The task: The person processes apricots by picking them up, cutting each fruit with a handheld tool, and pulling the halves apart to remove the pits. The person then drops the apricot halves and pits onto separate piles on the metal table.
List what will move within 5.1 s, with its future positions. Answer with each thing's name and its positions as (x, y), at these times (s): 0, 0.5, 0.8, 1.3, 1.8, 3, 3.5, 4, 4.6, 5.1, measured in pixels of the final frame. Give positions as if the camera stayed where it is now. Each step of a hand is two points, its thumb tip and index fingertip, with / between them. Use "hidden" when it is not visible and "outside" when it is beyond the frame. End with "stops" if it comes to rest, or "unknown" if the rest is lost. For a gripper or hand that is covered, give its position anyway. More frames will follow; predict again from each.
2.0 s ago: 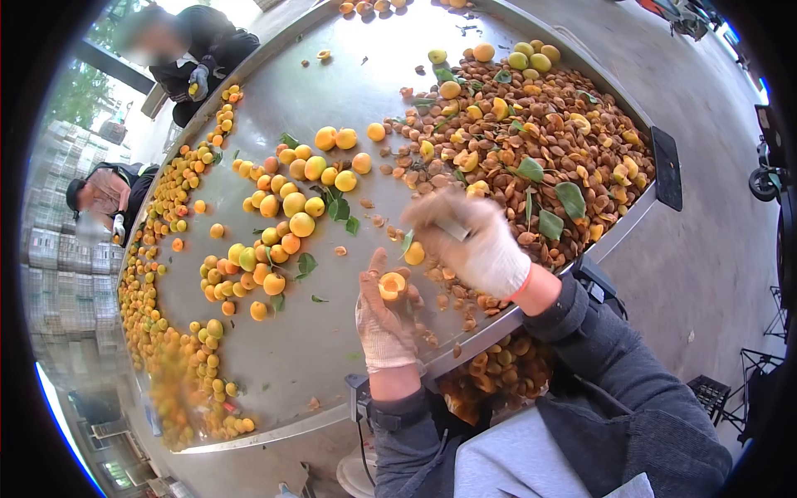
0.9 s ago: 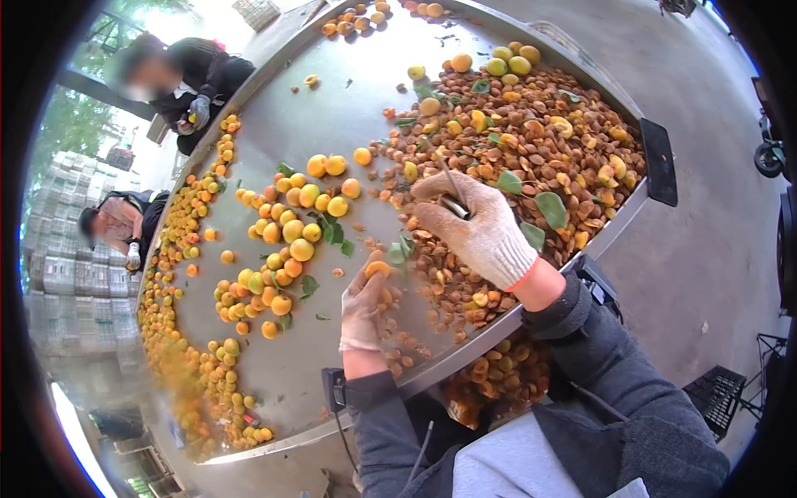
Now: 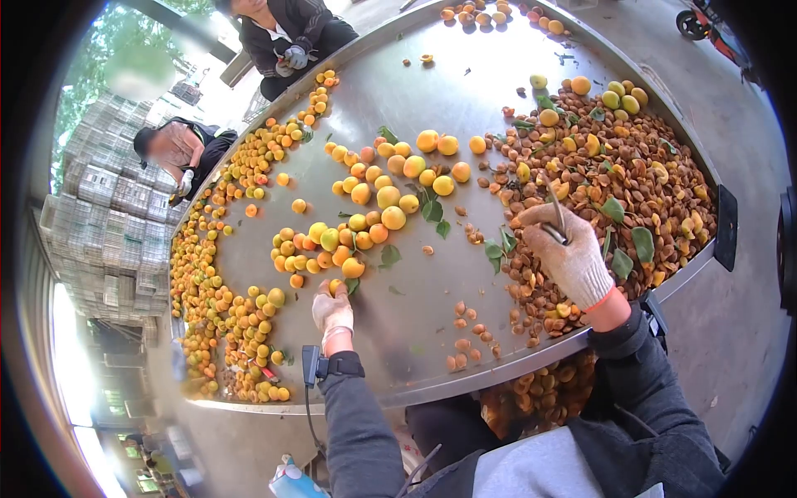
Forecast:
curved knife with red pitting end: (557, 227) (499, 299) (501, 301) (493, 306) (528, 303) (588, 260) (562, 242) (580, 235) (604, 224) (589, 223)
yellow-orange apricot: (335, 286) (454, 273) (462, 273) (467, 287) (448, 281) (521, 287) (494, 282) (484, 301) (525, 372) hidden
left hand: (337, 287)/(326, 281) (440, 285)/(438, 254) (454, 285)/(455, 256) (480, 297)/(457, 266) (471, 293)/(451, 261) (511, 288)/(509, 273) (488, 283)/(483, 267) (487, 311)/(473, 284) (533, 377)/(530, 346) (387, 226)/(374, 218)
right hand: (530, 233)/(524, 222) (490, 309)/(477, 301) (495, 309)/(482, 300) (485, 314)/(468, 301) (510, 316)/(496, 310) (550, 245)/(546, 229) (553, 210)/(553, 198) unknown

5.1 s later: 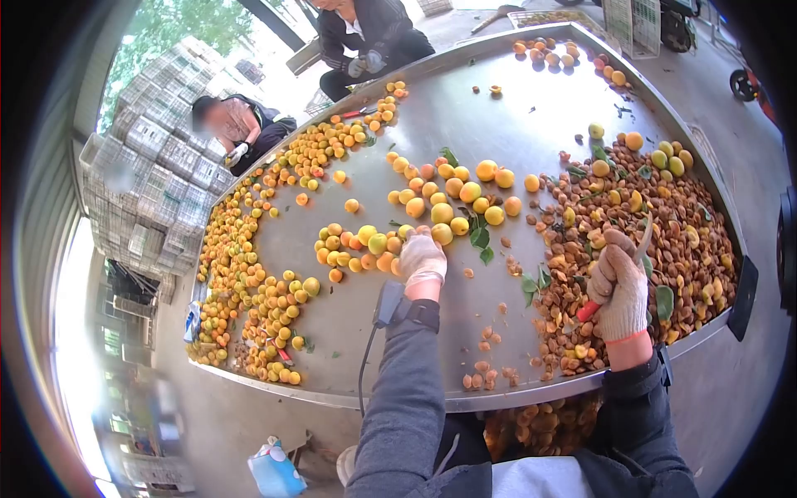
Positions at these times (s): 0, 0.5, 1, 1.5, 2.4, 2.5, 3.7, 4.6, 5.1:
curved knife with red pitting end: (620, 274) (626, 280) (534, 331) (523, 332) (554, 309) (559, 310) (601, 286) (597, 276) (596, 267)
reddish-orange apricot: (422, 233) (466, 289) (495, 292) (500, 302) (542, 318) (531, 325) (543, 319) (538, 364) hidden
left hand: (436, 242)/(424, 232) (462, 293)/(459, 265) (473, 291)/(500, 278) (490, 304)/(503, 290) (542, 334)/(539, 305) (529, 334)/(528, 305) (536, 315)/(546, 304) (540, 368)/(532, 355) (450, 329)/(447, 306)
right hand: (612, 244)/(607, 231) (616, 251)/(607, 236) (528, 340)/(519, 328) (515, 339)/(509, 326) (536, 322)/(537, 305) (541, 320)/(536, 312) (593, 261)/(595, 249) (576, 273)/(574, 271) (571, 266)/(569, 262)

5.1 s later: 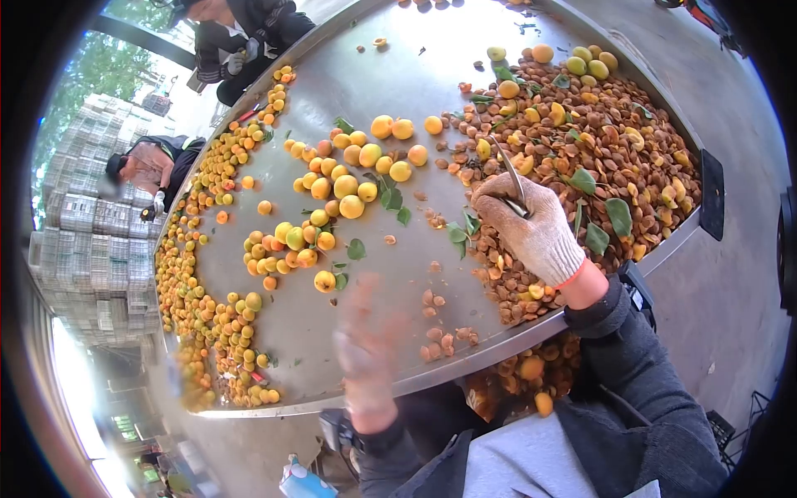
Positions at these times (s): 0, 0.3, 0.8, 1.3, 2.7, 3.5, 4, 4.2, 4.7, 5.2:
curved knife with red pitting end: (517, 199) (498, 210) (464, 291) (455, 296) (560, 239) (522, 228) (454, 258) (443, 291) (488, 240) (488, 236)
large orange apricot: (325, 281) (330, 281) (413, 271) (426, 278) (465, 293) (462, 293) (423, 278) (425, 274) (499, 369) hidden
left hand: (373, 312)/(366, 287) (333, 283)/(319, 275) (402, 283)/(405, 249) (444, 282)/(411, 252) (441, 280)/(465, 265) (449, 276)/(466, 253) (401, 275)/(417, 253) (403, 273)/(425, 254) (471, 348)/(486, 320) (368, 208)/(348, 192)
right hand: (484, 206)/(482, 202) (469, 222)/(465, 218) (455, 304)/(442, 300) (450, 304)/(442, 300) (534, 218)/(522, 203) (511, 194)/(509, 179) (448, 275)/(446, 258) (446, 293)/(433, 279) (463, 251)/(464, 244) (469, 241)/(464, 231)

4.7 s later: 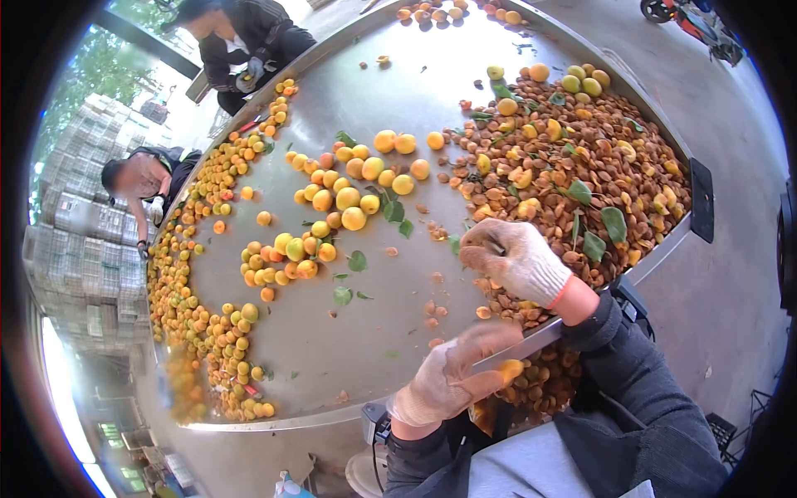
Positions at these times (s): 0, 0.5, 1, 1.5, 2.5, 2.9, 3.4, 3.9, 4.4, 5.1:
curved knife with red pitting end: (493, 247) (493, 242) (467, 292) (464, 301) (476, 304) (480, 311) (470, 306) (459, 302) (449, 297) (491, 274)
large greenish-yellow apricot: (354, 218) (358, 216) (420, 265) (418, 277) (446, 289) (450, 297) (456, 292) (458, 291) (457, 284) (471, 289)
left hand: (482, 348)/(495, 321) (371, 220)/(351, 203) (406, 280)/(407, 243) (404, 290)/(413, 253) (471, 296)/(429, 261) (473, 308)/(439, 271) (488, 300)/(447, 263) (493, 295)/(452, 266) (487, 292)/(441, 269) (490, 298)/(454, 268)
right hand: (470, 257)/(470, 251) (475, 248)/(470, 239) (456, 302)/(441, 297) (456, 311)/(442, 306) (464, 310)/(448, 298) (477, 319)/(455, 300) (467, 311)/(456, 295) (470, 314)/(462, 302) (470, 306)/(460, 298) (477, 318)/(476, 310)

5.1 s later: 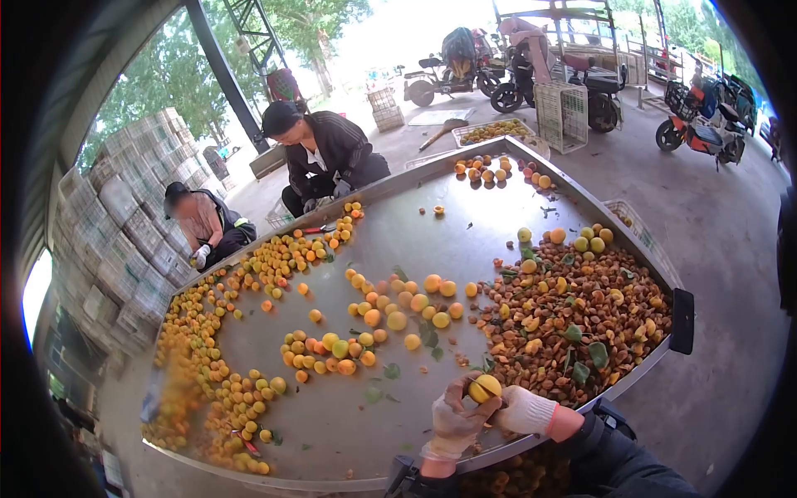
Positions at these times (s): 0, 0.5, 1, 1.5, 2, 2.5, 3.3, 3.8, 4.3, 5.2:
curved knife with red pitting end: (499, 385) (523, 373) (520, 410) (562, 359) (534, 365) (535, 353) (534, 350) (531, 351) (540, 354) (480, 395)
large greenish-yellow apricot: (484, 390) (443, 384) (448, 389) (493, 406) (496, 420) (492, 409) (493, 402) (491, 402) (472, 399) (463, 388)
left hand: (496, 397)/(474, 376) (455, 389)/(440, 373) (425, 380)/(445, 370) (478, 381)/(499, 390) (494, 394)/(504, 396) (490, 387)/(499, 390) (483, 383)/(494, 385) (480, 382)/(496, 382) (458, 382)/(475, 378) (460, 383)/(455, 366)
right hand: (484, 415)/(484, 412) (499, 396)/(490, 384) (511, 414)/(494, 411) (542, 351)/(538, 337) (504, 384)/(497, 378) (524, 339)/(520, 335) (528, 334)/(524, 327) (525, 337)/(524, 336) (527, 342)/(522, 336) (470, 405)/(474, 392)

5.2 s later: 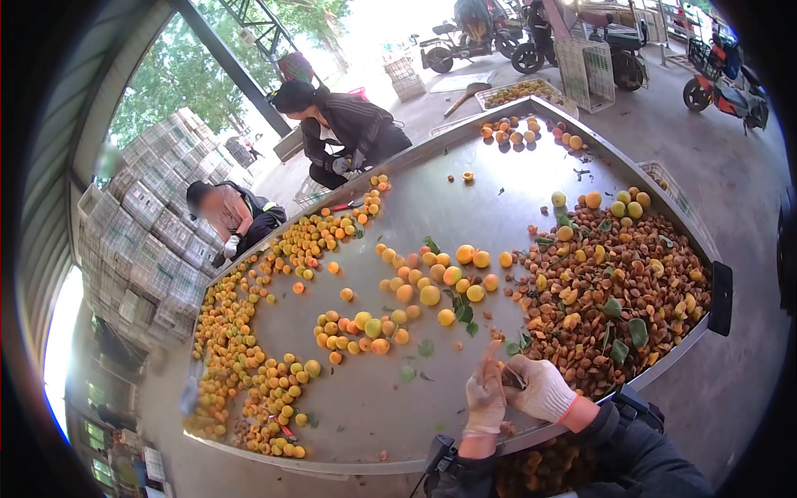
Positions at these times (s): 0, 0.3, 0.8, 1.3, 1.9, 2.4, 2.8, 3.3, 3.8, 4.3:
curved knife with red pitting end: (514, 377) (541, 360) (508, 381) (555, 340) (564, 340) (518, 377) (514, 380) (514, 380) (539, 355) (599, 333)
small yellow apricot: (446, 317) (446, 317) (446, 317) (446, 317) (455, 339) (491, 356) (499, 364) (504, 371) (513, 370) (516, 374)
left hand: (494, 363)/(490, 345) (470, 363)/(477, 350) (485, 366)/(499, 359) (489, 378)/(501, 365) (461, 340)/(451, 329) (474, 356)/(490, 344) (496, 365)/(488, 350) (505, 379)/(498, 355) (517, 381)/(511, 355) (503, 369)/(513, 357)
right hand: (504, 388)/(508, 373) (519, 370)/(526, 357) (519, 384)/(500, 374) (538, 343)/(536, 342) (555, 314)/(555, 319) (512, 385)/(505, 376) (508, 387)/(503, 378) (500, 398)/(497, 397) (517, 369)/(517, 360) (585, 316)/(582, 305)

